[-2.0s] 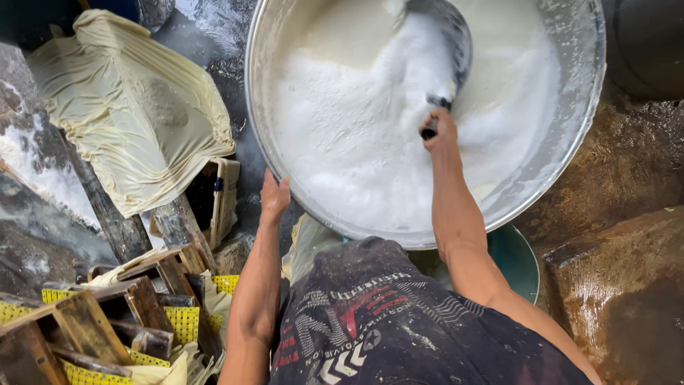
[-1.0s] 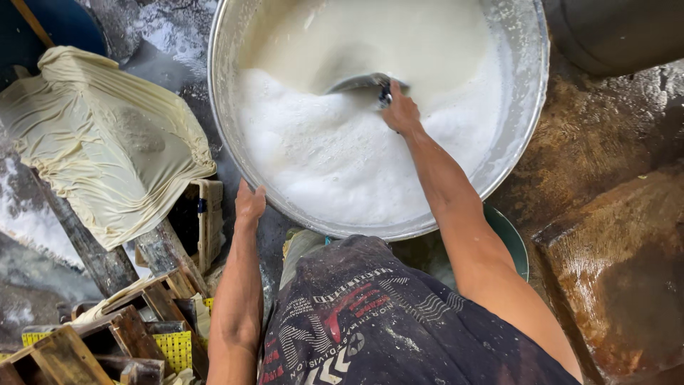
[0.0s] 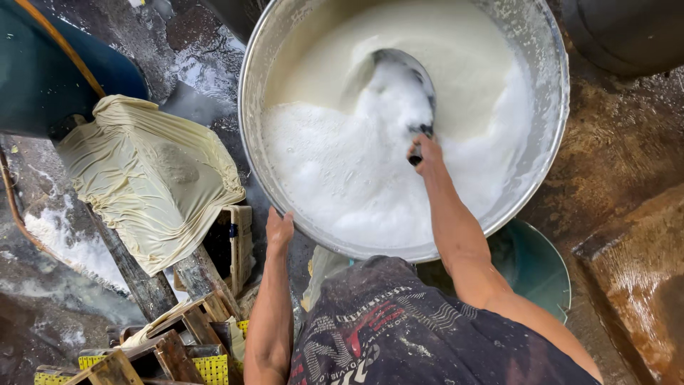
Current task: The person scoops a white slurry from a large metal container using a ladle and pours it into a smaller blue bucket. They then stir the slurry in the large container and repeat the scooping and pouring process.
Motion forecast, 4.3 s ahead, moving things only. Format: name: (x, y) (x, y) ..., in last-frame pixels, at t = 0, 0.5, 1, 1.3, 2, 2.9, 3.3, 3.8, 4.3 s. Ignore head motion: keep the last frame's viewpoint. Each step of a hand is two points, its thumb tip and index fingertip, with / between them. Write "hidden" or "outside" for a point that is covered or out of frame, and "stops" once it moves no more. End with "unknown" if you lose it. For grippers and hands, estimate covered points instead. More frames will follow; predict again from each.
large metal ladle with short handle: (406, 98) (321, 69) (377, 112) (419, 142) (410, 208) outside outside outside (487, 320)
left hand: (289, 211)/(280, 200) (288, 215)/(274, 205) (293, 206)/(282, 199) (301, 199)/(293, 196) (311, 218)/(312, 221) (411, 349)/(422, 336) (422, 383)/(436, 370) (418, 301)/(428, 283) (373, 210)/(373, 189)
right hand: (414, 133)/(421, 127) (347, 82)/(354, 53) (401, 132)/(408, 104) (431, 168)/(447, 136) (418, 285)/(462, 261) outside outside outside (449, 379)/(441, 384)

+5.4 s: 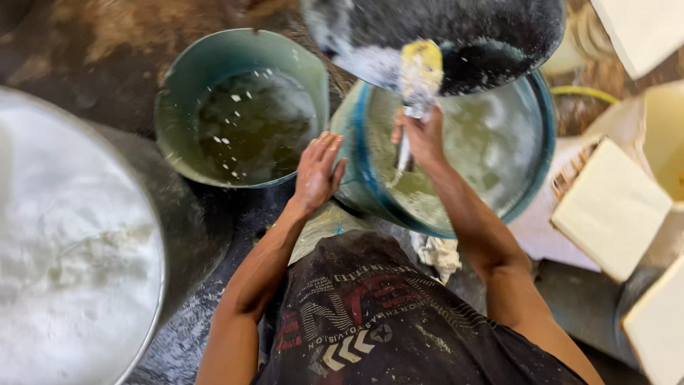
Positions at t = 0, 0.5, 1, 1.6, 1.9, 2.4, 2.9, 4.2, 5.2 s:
large metal ladle with short handle: (430, 43) (494, 127) (453, 114) (323, 90) (203, 137) (70, 124) (412, 25) (406, 66) (46, 107)
left hand: (341, 164)/(337, 141) (392, 176)/(394, 157) (391, 164)/(393, 144) (187, 235)/(165, 231) (174, 255)/(157, 256) (175, 253)/(160, 251) (339, 156)/(339, 135) (223, 184)/(205, 172) (155, 242)/(136, 240)
right hand: (400, 114)/(403, 111) (472, 170)/(477, 170) (450, 168)/(455, 174) (377, 133)/(379, 142) (271, 154)/(279, 160) (169, 146)/(171, 145) (400, 114)/(406, 104) (428, 125)/(429, 133) (150, 138)/(151, 137)

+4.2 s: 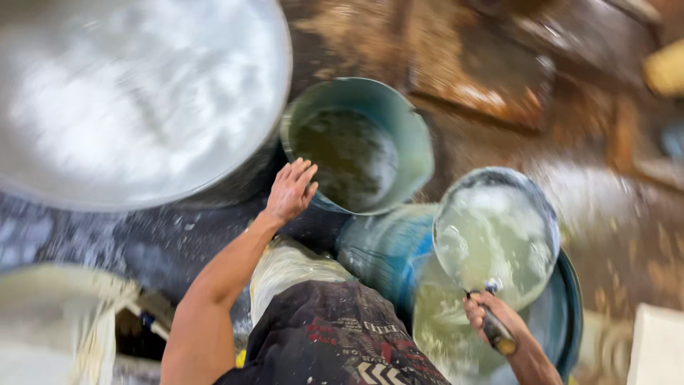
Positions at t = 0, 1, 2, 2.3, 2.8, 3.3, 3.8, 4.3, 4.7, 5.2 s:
large metal ladle with short handle: (496, 244) (283, 43) (498, 314) (476, 283) (486, 228) (351, 123) (279, 32) outside outside (61, 44)
left hand: (314, 185)/(314, 167) (227, 168)/(219, 154) (418, 268)/(431, 260) (424, 261)/(437, 252) (317, 176)/(317, 158) (190, 175)/(179, 159) (146, 187)/(120, 179) (143, 197)/(106, 203) (147, 211)/(112, 220) (139, 205)/(103, 213)
right hand: (473, 295)/(468, 301) (309, 115)/(310, 115) (457, 321)/(461, 329) (437, 301)/(435, 303) (466, 279)/(462, 285) (358, 175)/(357, 182) (298, 83)/(302, 88) outside (120, 3)/(122, 2) (98, 49)/(77, 14)

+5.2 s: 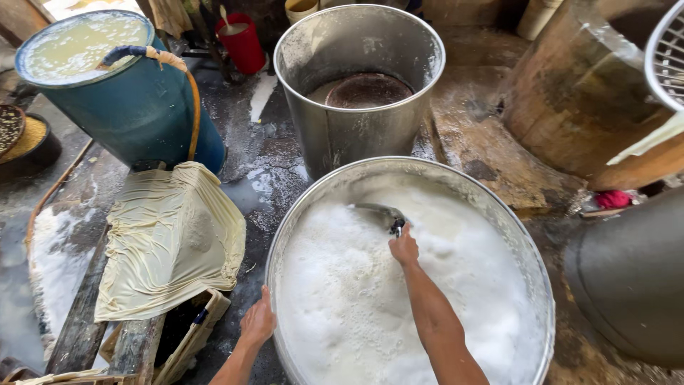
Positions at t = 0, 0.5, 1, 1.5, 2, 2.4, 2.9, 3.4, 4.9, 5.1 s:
large metal ladle with short handle: (383, 216) (441, 288) (488, 312) (403, 210) (372, 238) (426, 289) (471, 336) (413, 231) (475, 332) (469, 317)
left hand: (273, 311)/(261, 286) (305, 340)/(301, 319) (290, 360)/(289, 339) (275, 368)/(278, 347) (282, 360)/(285, 338) (293, 359)/(293, 335) (292, 365)/(292, 337) (275, 374)/(279, 346) (293, 359)/(294, 334) (291, 362)/(291, 335)
right hand: (391, 238)/(410, 217) (445, 316)/(478, 296) (469, 348)/(470, 354) (412, 238)/(412, 241) (386, 255)/(405, 239) (434, 316)/(460, 297) (468, 381)/(471, 382) (414, 269)/(416, 271) (476, 379)/(483, 378) (462, 361)/(464, 364)

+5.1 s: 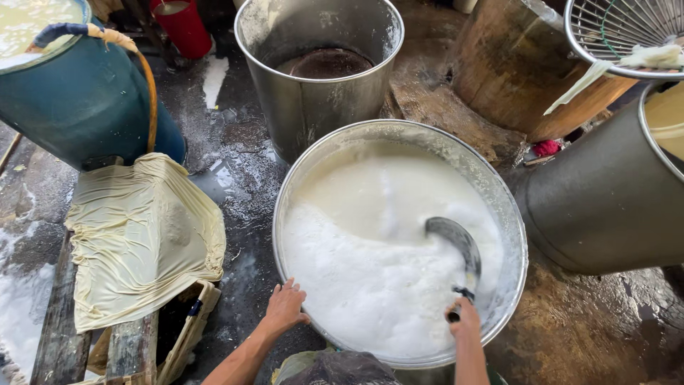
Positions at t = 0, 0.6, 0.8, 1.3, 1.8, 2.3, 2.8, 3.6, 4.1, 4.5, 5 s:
large metal ladle with short handle: (456, 252) (374, 173) (347, 183) (384, 210) (459, 263) (431, 232) (357, 171) (399, 231) (459, 275) (423, 229) (351, 176)
left hand: (307, 322)/(302, 299) (296, 330)/(293, 307) (296, 330)/(293, 307) (301, 320)/(298, 300) (307, 320)/(301, 299) (301, 328)/(295, 307) (296, 333)/(290, 310) (307, 321)/(302, 300) (310, 325)/(304, 301) (301, 333)/(294, 311) (292, 341)/(286, 319)
right hand: (456, 290)/(458, 293) (385, 194)/(388, 193) (368, 195)/(374, 189) (396, 230)/(409, 209) (468, 298)/(479, 291) (435, 261)/(433, 265) (375, 193)/(380, 189) (411, 247)/(422, 226) (467, 315)/(472, 310) (428, 262)/(428, 265) (372, 201)/(378, 192)

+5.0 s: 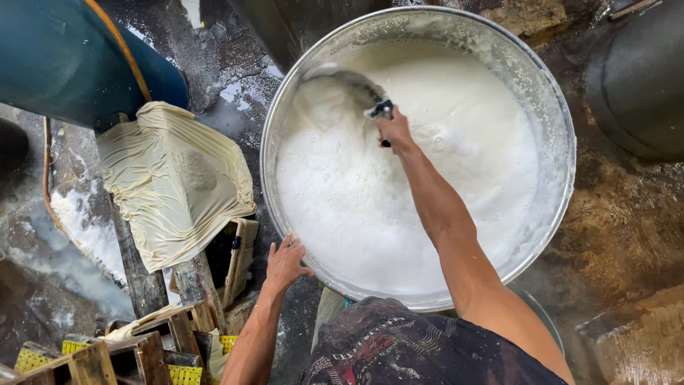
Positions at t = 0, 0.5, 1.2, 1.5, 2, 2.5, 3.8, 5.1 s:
large metal ladle with short handle: (347, 91) (373, 131) (489, 189) (469, 174) (391, 95) (349, 127) (457, 152) (421, 159)
left hand: (310, 276)/(302, 257) (312, 265)/(306, 244) (321, 259)/(314, 238) (318, 264)/(311, 243) (311, 276)/(303, 255) (309, 276)/(302, 255) (319, 264)/(313, 243) (324, 263)/(317, 239)
right hand: (376, 119)/(384, 105) (397, 152)/(403, 118) (496, 236)/(509, 224) (468, 214)/(471, 215) (409, 129)/(410, 128) (372, 145)/(379, 108) (454, 191)/(456, 194) (441, 183)/(452, 155)

